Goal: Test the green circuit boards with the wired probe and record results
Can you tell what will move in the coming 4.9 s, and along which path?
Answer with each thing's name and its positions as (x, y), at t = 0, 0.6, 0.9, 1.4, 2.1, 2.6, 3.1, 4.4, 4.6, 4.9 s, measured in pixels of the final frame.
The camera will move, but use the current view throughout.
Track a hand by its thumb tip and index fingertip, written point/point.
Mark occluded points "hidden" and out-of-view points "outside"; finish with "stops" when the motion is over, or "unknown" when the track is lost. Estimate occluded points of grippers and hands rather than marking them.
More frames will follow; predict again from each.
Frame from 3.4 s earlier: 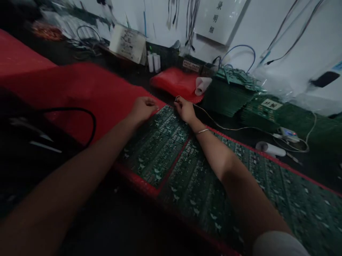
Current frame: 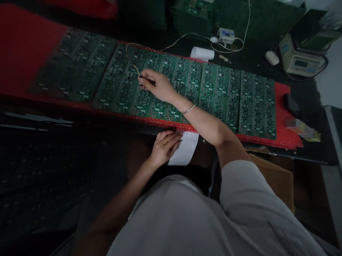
black test probe with white wire: (142, 78) (141, 77) (141, 77) (141, 78) (75, 39) (59, 48) (61, 50) (64, 52) (59, 48) (73, 55)
left hand: (180, 142)/(183, 138) (179, 140)/(185, 133) (177, 142)/(186, 138) (178, 142)/(177, 131) (82, 114)/(68, 100) outside (14, 65)/(14, 67) (41, 69)/(43, 65) (40, 76)/(54, 74) (44, 77)/(57, 74)
right hand: (132, 77)/(141, 82) (134, 80)/(138, 82) (134, 79)/(140, 82) (134, 79)/(140, 83) (54, 35)/(78, 47) (49, 50)/(62, 56) (47, 50)/(59, 56) (52, 54)/(61, 58) (44, 48)/(58, 55) (63, 55)/(74, 62)

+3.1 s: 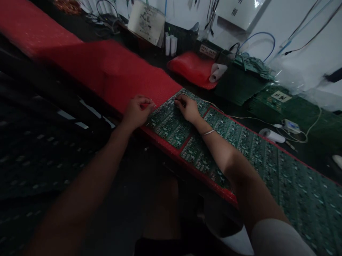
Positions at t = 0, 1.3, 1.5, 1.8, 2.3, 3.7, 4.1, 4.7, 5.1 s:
black test probe with white wire: (180, 102) (179, 102) (181, 101) (188, 107) (190, 108) (189, 109) (191, 108) (194, 107) (197, 105)
left hand: (155, 104)/(152, 105) (160, 107)/(161, 104) (158, 111)/(163, 111) (159, 113)/(164, 111) (160, 109)/(163, 104) (173, 114)/(176, 112) (174, 114)/(176, 114) (171, 114)/(174, 111) (170, 121)/(174, 120)
right hand: (174, 100)/(176, 103) (173, 102)/(175, 104) (174, 99)/(176, 103) (182, 106)/(184, 111) (186, 108)/(188, 111) (185, 108)/(185, 111) (187, 106)/(187, 109) (189, 104)/(189, 108) (193, 105)/(194, 109)

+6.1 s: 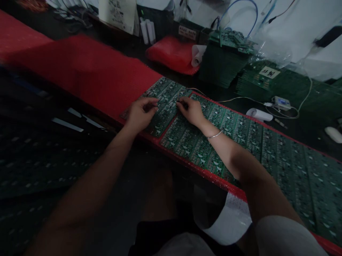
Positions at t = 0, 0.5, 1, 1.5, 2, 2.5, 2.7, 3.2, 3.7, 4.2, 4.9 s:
black test probe with white wire: (182, 104) (181, 104) (181, 104) (186, 98) (202, 108) (209, 114) (208, 116) (198, 111) (194, 110) stops
left hand: (157, 108)/(159, 102) (164, 112)/(164, 106) (163, 113)/(168, 107) (161, 114)/(164, 111) (200, 163)/(205, 160) (226, 199)/(233, 200) (228, 201)/(230, 203) (214, 178)/(216, 179) (178, 146)/(178, 146) (171, 122)/(172, 122) (175, 121)/(175, 121)
right hand: (176, 103)/(178, 106) (176, 104)/(177, 105) (175, 104)/(177, 106) (181, 96)/(183, 100) (196, 106)/(198, 112) (202, 113)/(203, 117) (203, 115)/(202, 117) (194, 111)/(194, 113) (189, 110)/(188, 112) stops

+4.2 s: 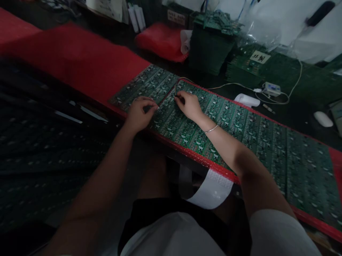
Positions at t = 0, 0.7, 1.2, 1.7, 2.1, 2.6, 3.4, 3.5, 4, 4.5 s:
black test probe with white wire: (179, 97) (178, 98) (178, 98) (184, 94) (210, 109) (213, 111) (213, 113) (213, 113) (213, 112) (193, 102)
left hand: (156, 107)/(157, 107) (162, 107)/(162, 108) (159, 112)/(165, 110) (204, 179)/(217, 172) (212, 189)/(225, 178) (210, 183)/(219, 176) (212, 180)/(217, 178) (212, 179)/(218, 177) (213, 179)/(219, 179) (189, 152)/(189, 145)
right hand: (174, 98)/(175, 98) (173, 98)/(173, 100) (174, 99)/(174, 99) (179, 95)/(181, 98) (205, 109)/(205, 112) (209, 111)/(207, 113) (208, 113)/(206, 114) (208, 113)/(206, 113) (208, 114)/(206, 114) (189, 103)/(190, 106)

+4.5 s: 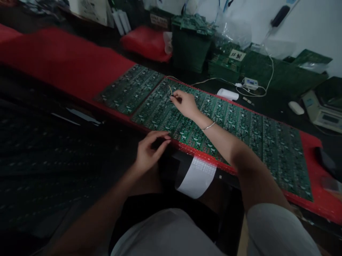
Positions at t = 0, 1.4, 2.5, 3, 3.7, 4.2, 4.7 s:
black test probe with white wire: (175, 97) (175, 99) (175, 99) (189, 100) (187, 104) stops
left hand: (170, 141)/(170, 135) (155, 108)/(155, 108) (157, 109)/(160, 107) (157, 114)/(163, 113) (165, 109)/(166, 104) (170, 113)/(172, 108) (172, 112)/(176, 112)
right hand: (171, 98)/(173, 101) (171, 98)/(173, 101) (171, 99)/(171, 102) (184, 100)/(185, 103) (184, 103)/(185, 106) stops

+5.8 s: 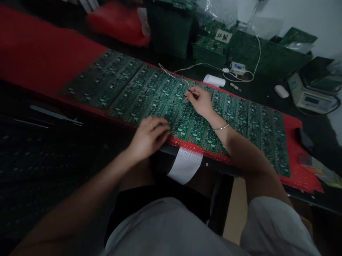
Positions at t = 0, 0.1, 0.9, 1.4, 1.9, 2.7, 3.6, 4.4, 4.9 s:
black test probe with white wire: (191, 92) (194, 95) (190, 98) (189, 100) (188, 100) (189, 99) (203, 102) stops
left hand: (164, 123)/(167, 119) (176, 142)/(178, 139) (185, 162)/(188, 160) (186, 161)/(187, 161) (169, 112)/(171, 113) (174, 116)/(175, 113) (188, 170)/(192, 155) (186, 167)/(193, 157) (189, 162)/(192, 160)
right hand: (188, 93)/(191, 98) (188, 94)/(190, 98) (185, 98)/(186, 101) (184, 100)/(186, 103) (183, 100)/(185, 102) (185, 99)/(187, 102) (198, 102)/(200, 105) stops

